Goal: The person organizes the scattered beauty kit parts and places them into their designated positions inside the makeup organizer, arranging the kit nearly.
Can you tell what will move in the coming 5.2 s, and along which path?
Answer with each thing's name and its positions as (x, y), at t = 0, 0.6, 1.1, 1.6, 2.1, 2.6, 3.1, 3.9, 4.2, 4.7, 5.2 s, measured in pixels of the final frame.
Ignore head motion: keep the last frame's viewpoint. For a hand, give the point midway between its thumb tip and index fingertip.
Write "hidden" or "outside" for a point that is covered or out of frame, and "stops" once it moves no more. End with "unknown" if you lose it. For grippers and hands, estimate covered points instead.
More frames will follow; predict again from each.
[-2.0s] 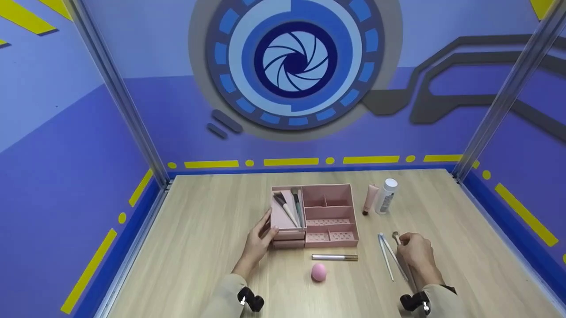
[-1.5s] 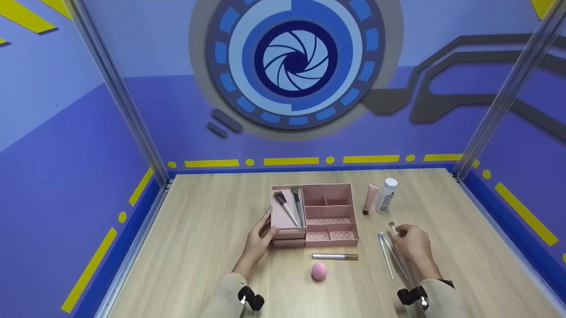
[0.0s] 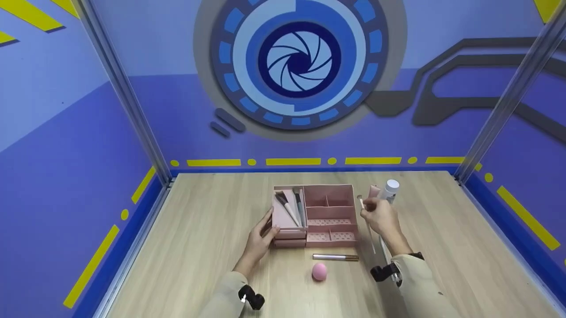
beige makeup brush with brown tip: (367, 224) (351, 214) (339, 203) (324, 201) (314, 199) (308, 199) (304, 200) (302, 210) stops
right hand: (366, 210) (350, 199) (338, 189) (324, 187) (314, 185) (308, 187) (304, 187) (310, 189) (313, 190) (321, 191) (328, 194)

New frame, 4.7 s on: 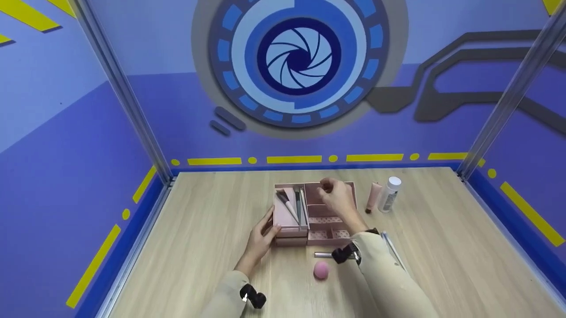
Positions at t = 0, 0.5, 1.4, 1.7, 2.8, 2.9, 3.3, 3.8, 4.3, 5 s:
right hand: (322, 189) (329, 192) (351, 202) (359, 207) (381, 216) (383, 218) (386, 222) (392, 228) (394, 239) (396, 244)

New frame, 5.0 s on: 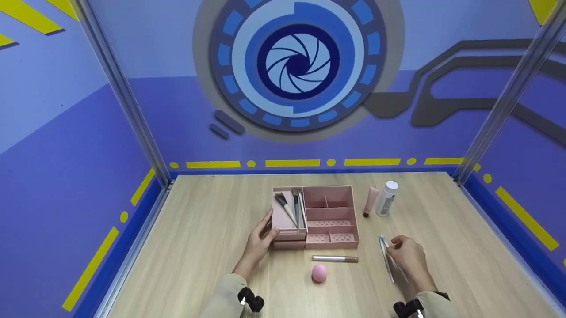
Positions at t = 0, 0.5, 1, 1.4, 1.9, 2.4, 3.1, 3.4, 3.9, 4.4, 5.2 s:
white makeup brush with white tip: (395, 259) (394, 257) (395, 256) (392, 252) (385, 241) (374, 230) (355, 214) (348, 209) (339, 205) (331, 203) (317, 199)
right hand: (393, 248) (395, 256) (396, 253) (392, 248) (385, 236) (372, 225) (355, 210) (349, 206) (341, 201) (332, 200) (319, 197)

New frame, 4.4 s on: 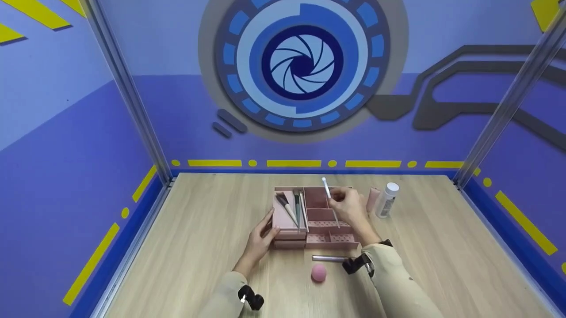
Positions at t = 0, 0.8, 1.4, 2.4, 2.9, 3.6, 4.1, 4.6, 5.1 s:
white makeup brush with white tip: (332, 203) (318, 199) (311, 200) (294, 205) stops
right hand: (333, 200) (320, 197) (313, 196) (306, 197) (311, 198) (320, 198) (326, 203) (335, 206) (342, 210)

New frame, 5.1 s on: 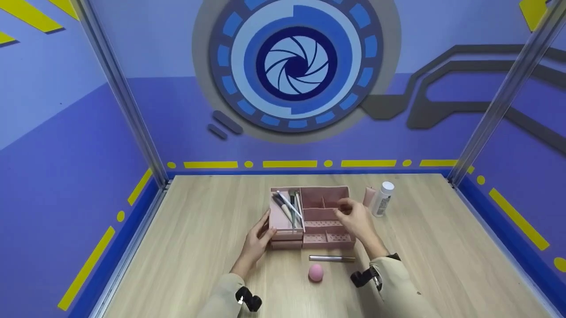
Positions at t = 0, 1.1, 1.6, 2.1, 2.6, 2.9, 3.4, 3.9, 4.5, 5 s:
thin white and silver makeup brush: (382, 258) (382, 258) (382, 258) (382, 258) (382, 258) (382, 259) (380, 256) (367, 241) (348, 227) (333, 216)
right hand: (338, 210) (352, 224) (365, 228) (377, 236) (380, 245) (382, 250) (378, 243) (367, 230) (348, 217) (332, 206)

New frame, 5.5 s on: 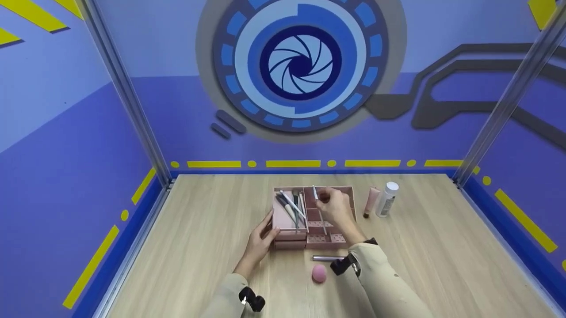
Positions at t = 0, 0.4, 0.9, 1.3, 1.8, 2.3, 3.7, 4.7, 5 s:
thin white and silver makeup brush: (320, 211) (308, 209) (300, 207) (279, 214) stops
right hand: (319, 201) (308, 199) (300, 197) (298, 196) (303, 197) (312, 200) (337, 223) (346, 245) (348, 248)

